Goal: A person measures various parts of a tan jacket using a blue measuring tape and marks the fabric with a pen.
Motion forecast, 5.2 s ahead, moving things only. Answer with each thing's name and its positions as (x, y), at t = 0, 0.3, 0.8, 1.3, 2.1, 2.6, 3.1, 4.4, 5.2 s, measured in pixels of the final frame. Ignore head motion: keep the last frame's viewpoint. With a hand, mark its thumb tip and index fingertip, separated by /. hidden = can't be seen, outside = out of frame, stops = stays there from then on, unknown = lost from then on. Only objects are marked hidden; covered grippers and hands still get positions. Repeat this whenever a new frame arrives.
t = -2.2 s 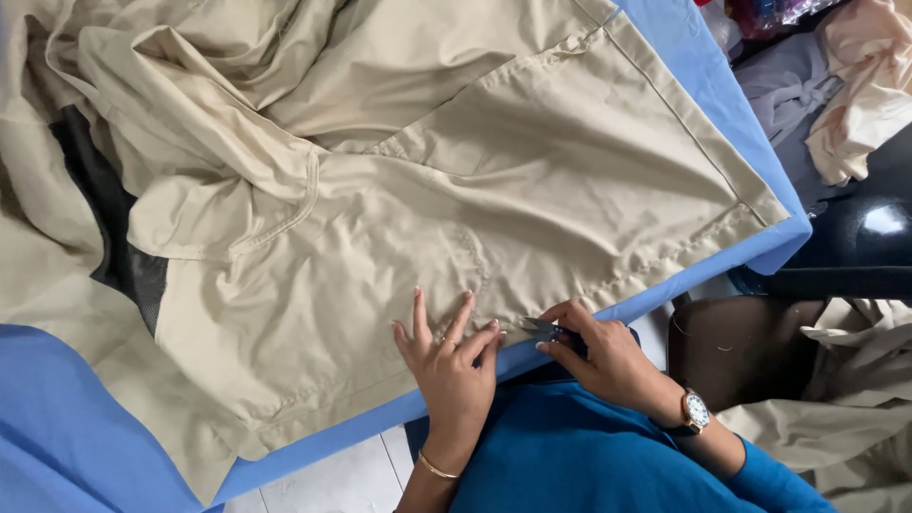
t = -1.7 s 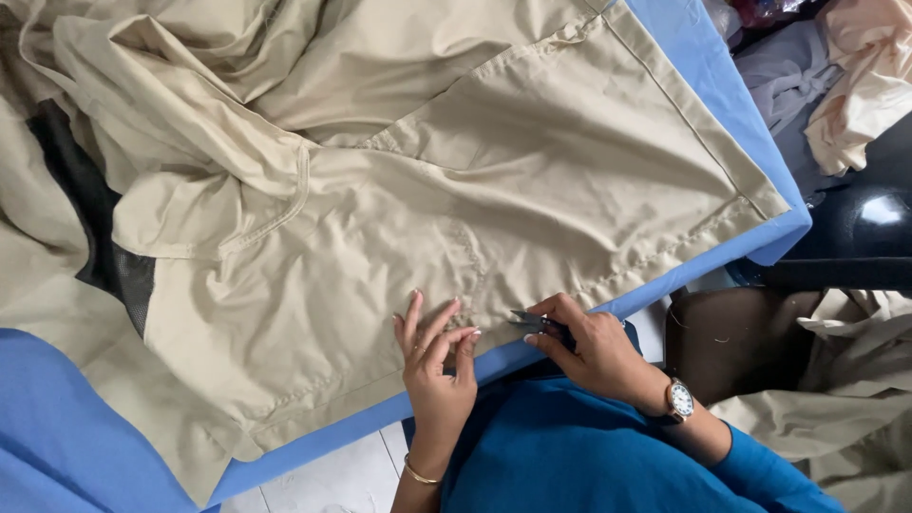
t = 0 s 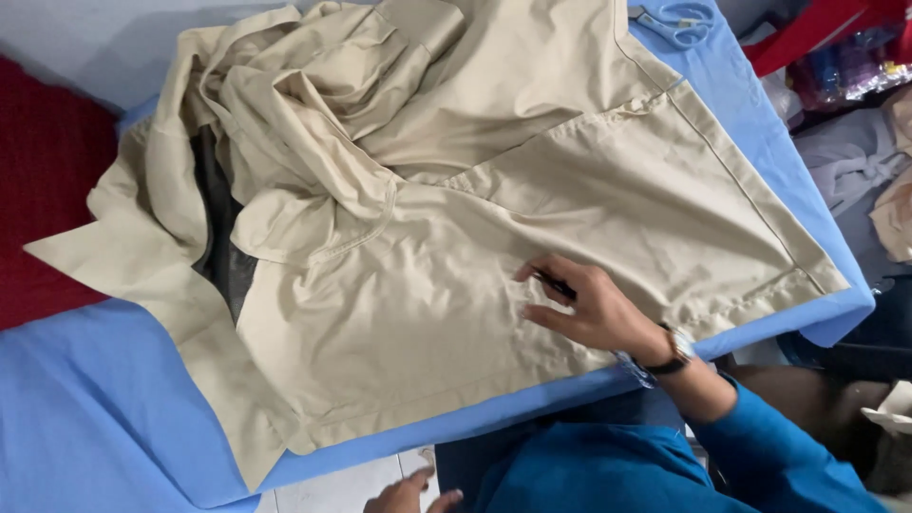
black thread snips with blue patterned lanyard: (553, 284) (428, 244) (420, 263) (464, 452) (435, 187) (437, 183) (427, 184) (453, 144) (408, 220)
tan jacket with dark collar lining: (435, 221) (430, 214) (429, 212) (431, 213) (426, 212) (434, 206) (430, 208) (414, 192) (405, 209)
left hand: (453, 476)/(433, 454) (401, 334)/(400, 323) (395, 226)/(385, 215) (368, 218)/(369, 222) (336, 219)/(347, 230) (297, 403)/(320, 427) (384, 430)/(377, 418) (372, 185)/(370, 187) (391, 201)/(394, 203)
right hand: (521, 307)/(516, 284) (415, 257)/(414, 242) (429, 276)/(419, 264) (453, 474)/(441, 457) (417, 197)/(430, 174) (426, 208)/(429, 175) (417, 196)/(432, 191) (426, 151)/(426, 155) (390, 224)/(388, 215)

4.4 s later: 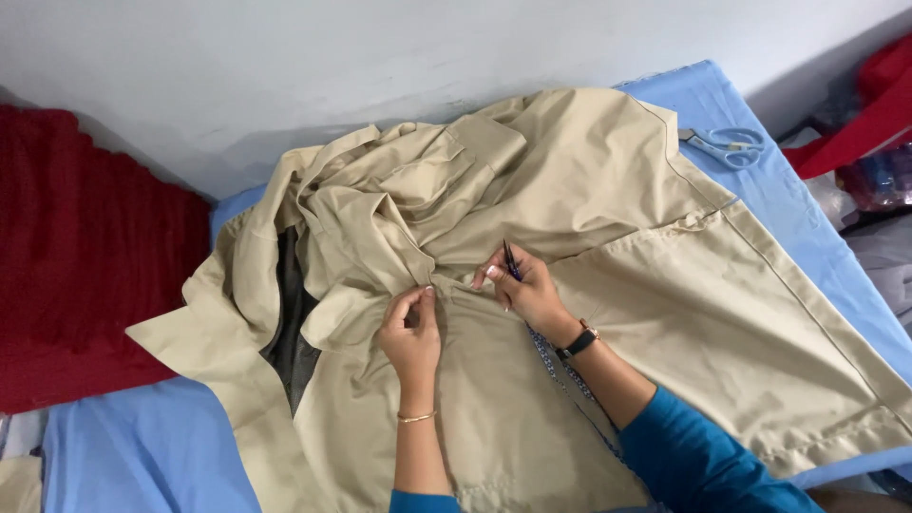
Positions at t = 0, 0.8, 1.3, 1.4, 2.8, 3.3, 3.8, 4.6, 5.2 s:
black thread snips with blue patterned lanyard: (512, 262) (468, 337) (462, 304) (463, 303) (522, 263) (509, 278) (514, 266) (536, 249) (543, 242)
tan jacket with dark collar lining: (473, 306) (445, 331) (451, 326) (452, 325) (467, 315) (481, 312) (480, 321) (480, 295) (459, 289)
left hand: (431, 290)/(429, 292) (446, 303)/(447, 302) (440, 304)/(442, 305) (439, 305)/(442, 305) (401, 312)/(408, 313) unknown
right hand: (485, 267)/(485, 271) (450, 339)/(449, 331) (467, 312)/(468, 298) (467, 313)/(468, 300) (497, 263)/(503, 260) (492, 284)/(495, 274) (495, 279)/(500, 274) (505, 265)/(507, 255) (510, 259)/(513, 249)

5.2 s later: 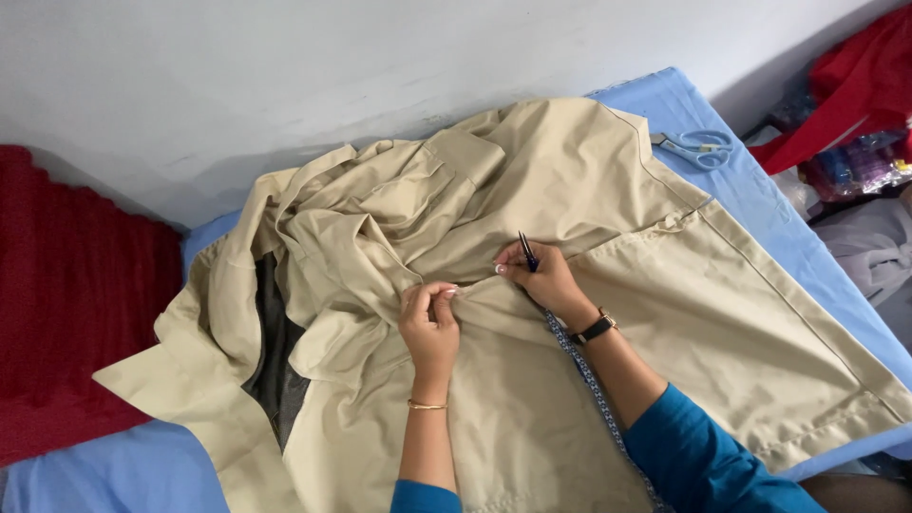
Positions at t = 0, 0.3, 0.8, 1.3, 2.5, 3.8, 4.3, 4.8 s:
black thread snips with blue patterned lanyard: (527, 252) (528, 260) (467, 299) (473, 312) (660, 216) outside outside outside
tan jacket with dark collar lining: (449, 311) (447, 312) (449, 315) (451, 312) (456, 319) (461, 325) (461, 325) (471, 346)
right hand: (495, 272)/(498, 261) (492, 267)/(498, 258) (472, 309)/(487, 305) (471, 321)/(491, 318) (626, 217)/(620, 218) outside outside (890, 404)/(892, 409)

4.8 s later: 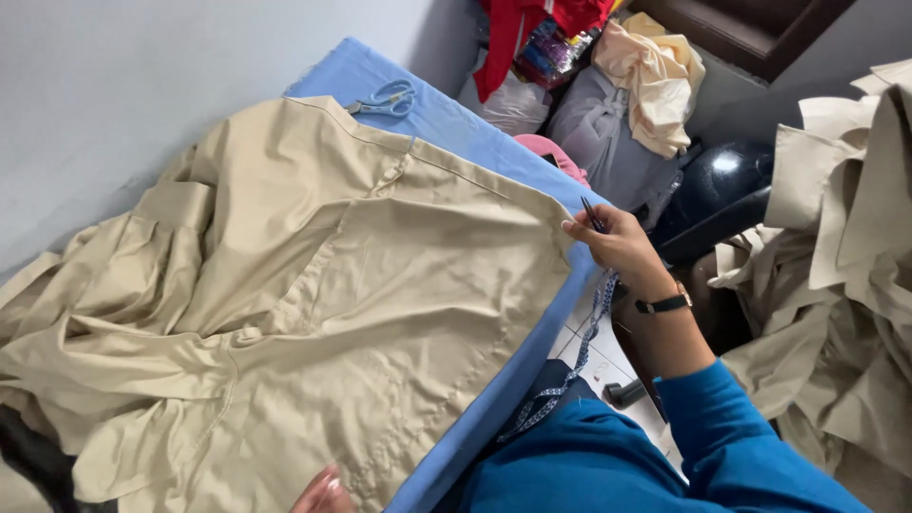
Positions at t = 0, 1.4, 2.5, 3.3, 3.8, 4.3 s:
black thread snips with blue patterned lanyard: (593, 217) (375, 208) (373, 204) (490, 109) (618, 230) (593, 227)
left hand: (341, 489)/(349, 466) (336, 259)/(329, 255) (292, 244)/(299, 248) (230, 308)/(235, 311) unknown
right hand: (566, 221)/(575, 223) (361, 221)/(368, 212) (360, 222)/(369, 210) (467, 120)/(459, 129) (580, 234)/(582, 214) (573, 221)/(584, 225)

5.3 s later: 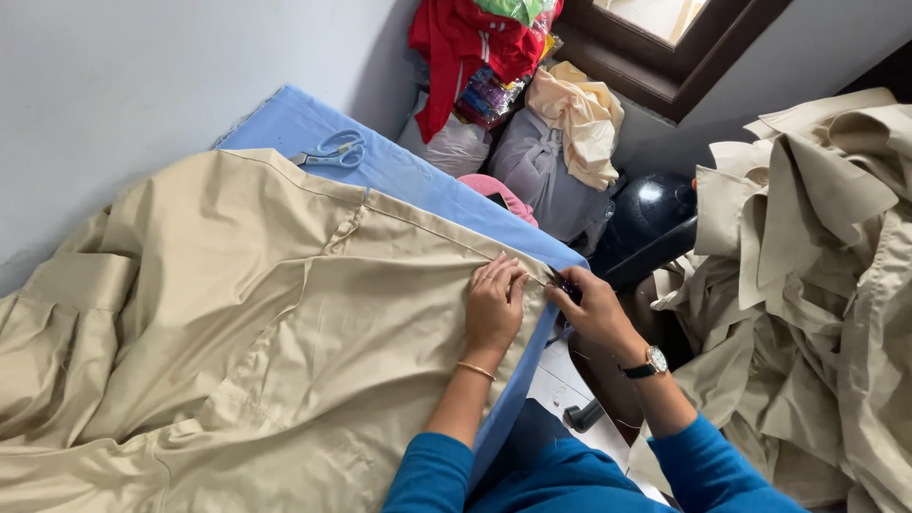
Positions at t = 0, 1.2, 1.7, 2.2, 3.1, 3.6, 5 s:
black thread snips with blue patterned lanyard: (564, 285) (607, 277) (569, 287) (604, 265) (564, 276) (567, 293) (557, 296)
left hand: (532, 275)/(526, 274) (555, 299)/(537, 306) (557, 318)/(540, 287) (548, 296)/(550, 281) (528, 278)/(527, 281) (532, 290)/(519, 256) (534, 289)/(540, 268)
right hand: (550, 289)/(553, 280) (581, 274)/(585, 278) (552, 288)/(559, 293) (578, 271)/(579, 271) (539, 277)/(544, 276) (551, 294)/(555, 288) (550, 299)/(557, 301)

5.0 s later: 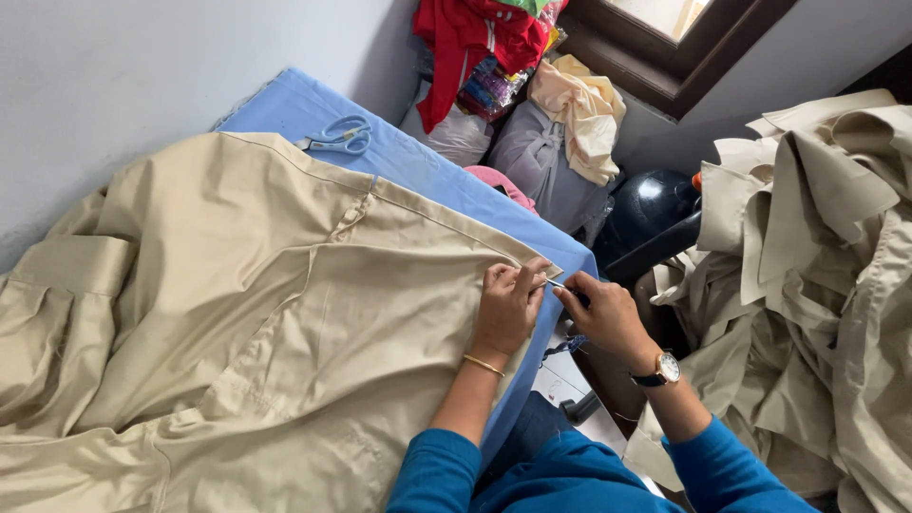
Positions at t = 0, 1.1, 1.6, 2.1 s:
black thread snips with blue patterned lanyard: (567, 289) (572, 293) (571, 288) (642, 279)
left hand: (544, 282)/(552, 261) (542, 284)/(547, 278) (535, 284)/(530, 252) (568, 312)/(539, 244)
right hand: (560, 292)/(567, 295) (562, 299)/(573, 300) (539, 289)/(541, 271) (631, 260)/(623, 297)

